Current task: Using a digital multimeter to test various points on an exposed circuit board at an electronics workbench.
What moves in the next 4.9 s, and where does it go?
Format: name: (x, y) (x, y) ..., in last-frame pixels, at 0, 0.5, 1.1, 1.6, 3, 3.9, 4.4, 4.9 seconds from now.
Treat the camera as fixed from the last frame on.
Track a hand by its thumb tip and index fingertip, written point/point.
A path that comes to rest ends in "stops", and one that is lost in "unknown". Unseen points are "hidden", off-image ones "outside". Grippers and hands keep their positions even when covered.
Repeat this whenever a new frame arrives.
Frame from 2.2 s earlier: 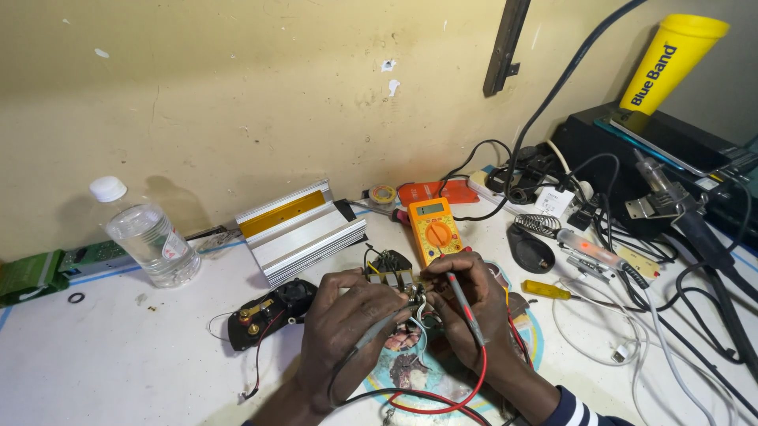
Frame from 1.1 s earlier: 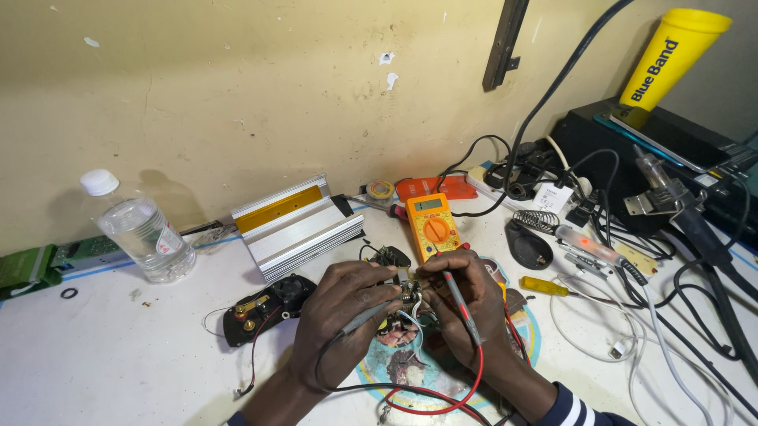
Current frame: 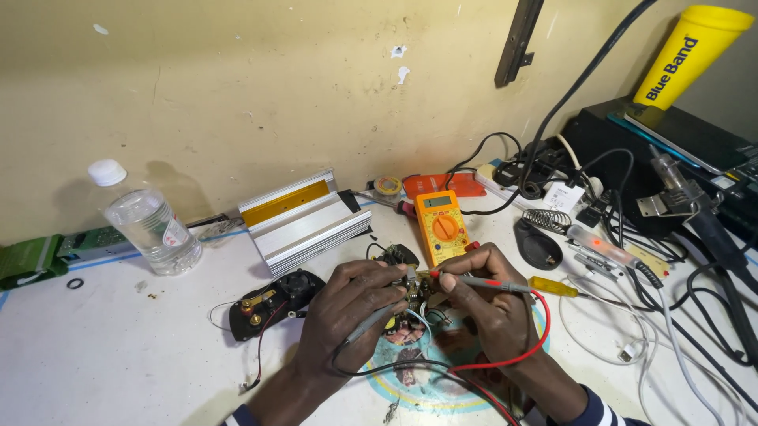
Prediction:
grey test probe with red lead: (488, 284) (478, 287) (475, 291) (476, 291) (474, 292) (482, 293) stops
grey test probe with black lead: (371, 322) (370, 324) (367, 318) (364, 315) (362, 314) (366, 334) stops
left hand: (405, 302)/(404, 292) (403, 303)/(403, 295) (402, 303)/(402, 293) (401, 302)/(398, 293) (398, 303)/(399, 291) (393, 312)/(405, 298) stops
right hand: (447, 276)/(450, 273) (441, 281)/(443, 283) (436, 288)/(442, 289) (435, 287)/(440, 289) (433, 288)/(441, 291) (444, 285)/(446, 286) stops

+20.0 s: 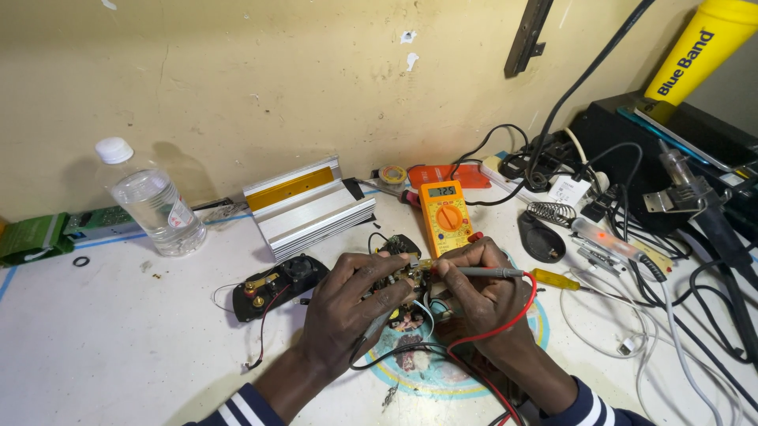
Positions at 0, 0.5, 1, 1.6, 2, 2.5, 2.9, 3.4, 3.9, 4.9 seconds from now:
grey test probe with red lead: (484, 272) (485, 272) (487, 271) (478, 272) (473, 274) (474, 275) (469, 276) (457, 270) stops
grey test probe with black lead: (377, 325) (377, 325) (377, 322) (350, 288) (321, 294) (316, 280) (334, 284) (328, 281) (329, 283) (334, 285)
circuit board with yellow transformer: (415, 289) (415, 289) (417, 289) (404, 289) (397, 288) stops
left hand: (408, 293)/(409, 282) (410, 293)/(410, 281) (405, 296)/(410, 281) (386, 278)/(384, 264) (360, 284)/(357, 273) (357, 276)/(361, 273) (372, 281)/(376, 280) (366, 277)/(367, 277) (366, 278)/(367, 279) (372, 285)/(376, 285)
right hand: (442, 263)/(445, 271) (441, 261)/(444, 272) (445, 261)/(450, 273) (428, 273)/(431, 257) (429, 272)/(430, 257) (430, 270)/(433, 256) (422, 277)/(430, 254) (409, 274)/(419, 251) (402, 274)/(411, 258) (399, 277)/(415, 262)

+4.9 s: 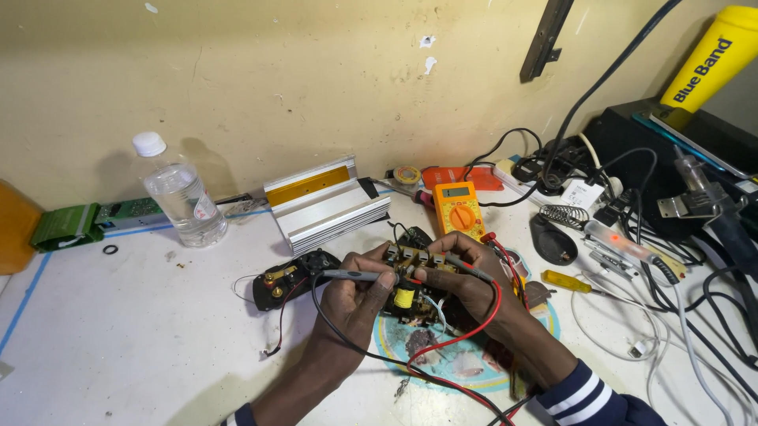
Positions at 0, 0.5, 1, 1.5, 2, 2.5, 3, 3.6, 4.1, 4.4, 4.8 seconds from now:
grey test probe with red lead: (469, 267) (469, 264) (470, 272) (451, 294) (447, 278) (468, 242) (445, 244) (462, 294) (458, 301) (466, 283) (468, 298)
grey test probe with black lead: (353, 276) (354, 269) (365, 241) (371, 248) (367, 247) (370, 246) (371, 245) (367, 265) (365, 263) (377, 282) (388, 332)
circuit board with yellow transformer: (413, 285) (414, 286) (409, 287) (395, 309) (396, 309) (399, 310) (406, 284) (403, 298) (400, 293) (406, 296) (409, 294)
orange digital multimeter: (458, 214) (458, 214) (458, 214) (458, 214) (458, 214) (465, 212) (499, 229) stops
black perforated end panel: (415, 238) (415, 238) (415, 238) (415, 238) (415, 238) (417, 249) (419, 228) (436, 248) stops
left hand: (390, 276)/(392, 277) (387, 270)/(390, 268) (392, 244)/(392, 248) (394, 260)/(387, 273) (393, 261)/(388, 271) (397, 261)/(393, 270) (397, 256)/(390, 266) (392, 278)/(382, 290) (387, 273)/(381, 281) (404, 294)/(399, 284) (386, 329)/(410, 306)
right hand: (414, 272)/(430, 258) (439, 276)/(428, 254) (428, 279)/(429, 256) (411, 292)/(429, 307) (422, 274)/(406, 258) (447, 256)/(426, 224) (435, 245)/(427, 220) (433, 283)/(423, 274) (433, 288)/(420, 276) (446, 277)/(443, 260) (443, 295)/(442, 296)

